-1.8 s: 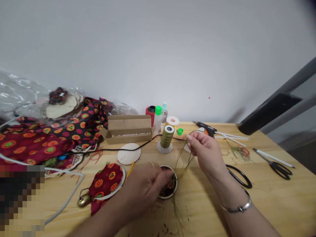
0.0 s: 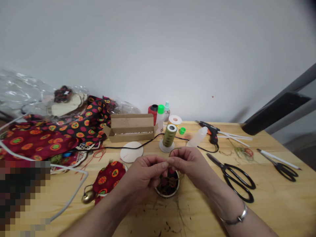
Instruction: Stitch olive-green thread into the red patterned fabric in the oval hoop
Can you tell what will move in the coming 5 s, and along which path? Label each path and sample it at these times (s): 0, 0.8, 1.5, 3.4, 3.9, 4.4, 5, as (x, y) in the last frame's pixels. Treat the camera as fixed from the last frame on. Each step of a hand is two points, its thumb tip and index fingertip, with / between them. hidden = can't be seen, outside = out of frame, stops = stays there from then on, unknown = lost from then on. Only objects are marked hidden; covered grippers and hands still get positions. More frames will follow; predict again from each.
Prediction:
olive-green thread strand: (170, 161) (170, 161) (164, 156) (159, 155) (161, 155) (164, 158) (167, 159)
left hand: (170, 163)/(170, 168) (168, 162)/(170, 165) (164, 154)/(164, 161) (158, 151)/(155, 155) (160, 152)/(156, 158) (163, 156)/(161, 161) (166, 160)/(167, 163)

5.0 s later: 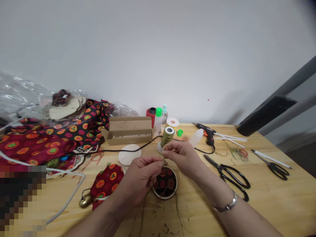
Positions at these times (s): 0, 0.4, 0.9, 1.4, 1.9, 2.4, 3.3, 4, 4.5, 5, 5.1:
left hand: (165, 162)/(165, 165) (168, 163)/(171, 167) (165, 161)/(167, 164) (165, 161)/(165, 166) (166, 162)/(168, 164) (167, 163)/(168, 163) (167, 169)/(174, 164) (164, 174)/(171, 166) (162, 170)/(168, 169) (170, 165)/(164, 148) (170, 166)/(164, 149)
right hand: (162, 153)/(164, 157) (164, 155)/(165, 159) (163, 156)/(163, 162) (163, 158)/(165, 161) (166, 156)/(167, 160) (167, 155)/(168, 160) (168, 152)/(170, 159) (166, 153)/(169, 158) (168, 152)/(171, 157) (164, 158)/(167, 161) (164, 159)/(167, 162)

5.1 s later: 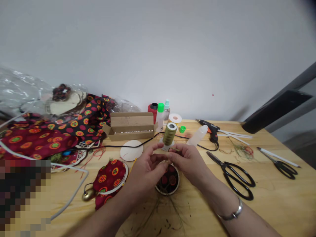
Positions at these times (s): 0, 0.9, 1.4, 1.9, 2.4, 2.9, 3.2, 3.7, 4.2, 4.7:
olive-green thread strand: (167, 159) (167, 159) (168, 160) (167, 159) (164, 156) (160, 161) (159, 163) (165, 158) (167, 159) (168, 158)
left hand: (172, 162)/(166, 145) (167, 159)/(170, 158) (168, 160)/(170, 162) (168, 160)/(169, 162) (163, 154)/(163, 158) (159, 150)/(157, 153) (157, 148)/(153, 150) (163, 153)/(160, 159) (167, 159)/(167, 162) (167, 159)/(170, 159)
right hand: (166, 155)/(169, 158) (166, 154)/(169, 159) (166, 155)/(168, 159) (166, 154)/(169, 160) (167, 153)/(165, 158) (160, 182)/(159, 188) unknown

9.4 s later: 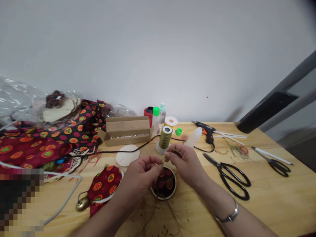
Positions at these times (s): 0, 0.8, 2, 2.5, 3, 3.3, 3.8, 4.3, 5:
olive-green thread strand: (164, 161) (165, 161) (165, 160) (200, 172) (170, 167) (161, 162) (162, 163) (164, 167) (163, 165)
left hand: (166, 164)/(163, 164) (165, 166)/(164, 165) (158, 172)/(165, 166) (149, 165)/(153, 162) (157, 159)/(162, 155) (158, 157)/(165, 151) (162, 163)/(167, 155) (162, 162)/(166, 158) (163, 162)/(166, 158)

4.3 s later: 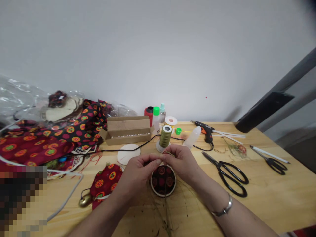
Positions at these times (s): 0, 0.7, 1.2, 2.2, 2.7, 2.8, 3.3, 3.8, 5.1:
olive-green thread strand: (164, 164) (163, 163) (163, 161) (160, 158) (155, 161) (156, 164) (158, 160) (162, 160) (162, 160)
left hand: (163, 160)/(166, 156) (164, 160)/(166, 156) (164, 160)/(167, 160) (160, 156)/(160, 159) (154, 153)/(154, 160) (154, 153)/(150, 159) (157, 155)/(154, 162) (162, 158)/(164, 159) (163, 161)/(165, 162)
right hand: (160, 155)/(165, 160) (159, 154)/(165, 160) (160, 152)/(165, 156) (164, 151)/(165, 162) (152, 196)/(153, 202) (146, 211)/(147, 218) (174, 149)/(169, 148) (161, 149)/(158, 162) (161, 154)/(164, 160)

